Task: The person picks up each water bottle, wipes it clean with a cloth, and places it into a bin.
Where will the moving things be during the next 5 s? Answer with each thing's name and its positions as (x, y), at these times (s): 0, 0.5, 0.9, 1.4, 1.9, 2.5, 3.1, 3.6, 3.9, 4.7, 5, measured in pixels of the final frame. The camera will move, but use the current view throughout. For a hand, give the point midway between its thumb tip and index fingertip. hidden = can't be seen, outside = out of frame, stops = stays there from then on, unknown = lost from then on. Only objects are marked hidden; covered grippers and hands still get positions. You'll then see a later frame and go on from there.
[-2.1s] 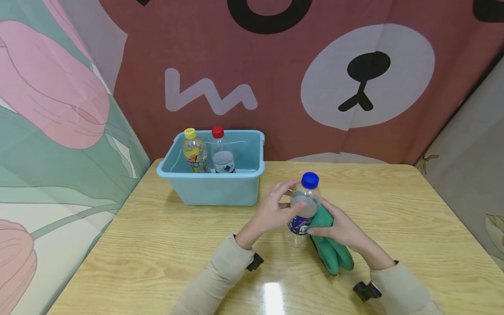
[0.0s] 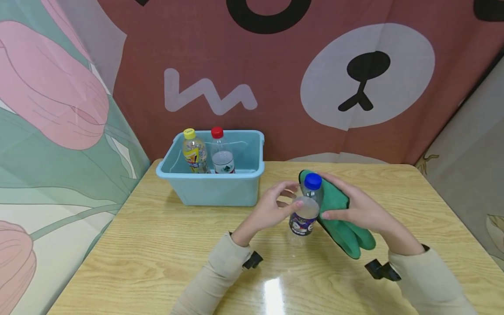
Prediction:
green cloth with black trim: (339, 214) (339, 217) (337, 221) (332, 226) (330, 234) (332, 236) (342, 226) (343, 216) (343, 215) (342, 218) (339, 221)
right hand: (321, 193) (319, 195) (318, 197) (317, 201) (314, 209) (315, 211) (326, 202) (326, 193) (323, 194) (321, 197) (322, 199)

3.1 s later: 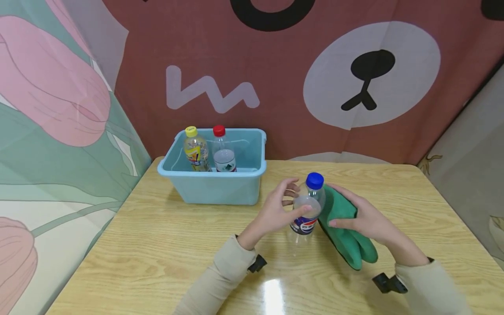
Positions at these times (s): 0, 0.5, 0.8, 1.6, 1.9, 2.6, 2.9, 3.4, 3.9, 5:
green cloth with black trim: (345, 227) (346, 216) (346, 216) (345, 219) (342, 221) (336, 231) (335, 233) (336, 241) (346, 238) (375, 242)
right hand: (329, 202) (329, 193) (326, 194) (323, 197) (324, 199) (320, 210) (318, 214) (316, 220) (330, 216) (350, 233)

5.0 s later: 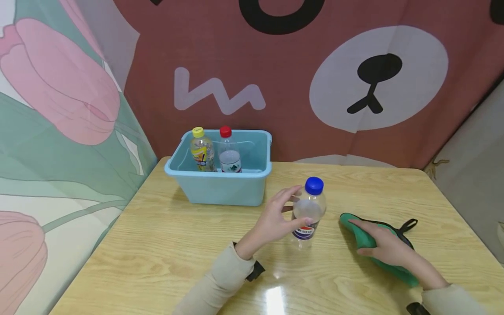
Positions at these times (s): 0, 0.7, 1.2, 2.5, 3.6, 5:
Pepsi bottle with blue cap: (308, 214) (281, 212) (260, 207) (226, 194) (234, 128) (255, 132)
left hand: (310, 203) (282, 201) (260, 196) (220, 182) (228, 114) (256, 118)
right hand: (355, 236) (339, 246) (313, 207) (271, 168) stops

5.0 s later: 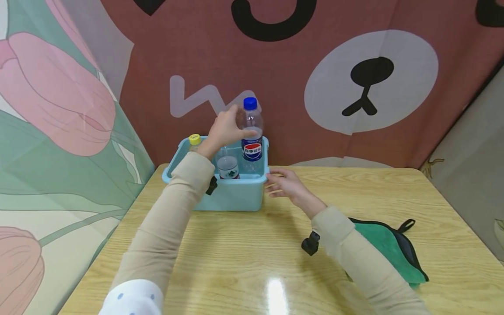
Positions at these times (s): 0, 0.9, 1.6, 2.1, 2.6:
Pepsi bottle with blue cap: (251, 137) (251, 155) (252, 160) stops
left hand: (252, 123) (253, 141) (255, 145) stops

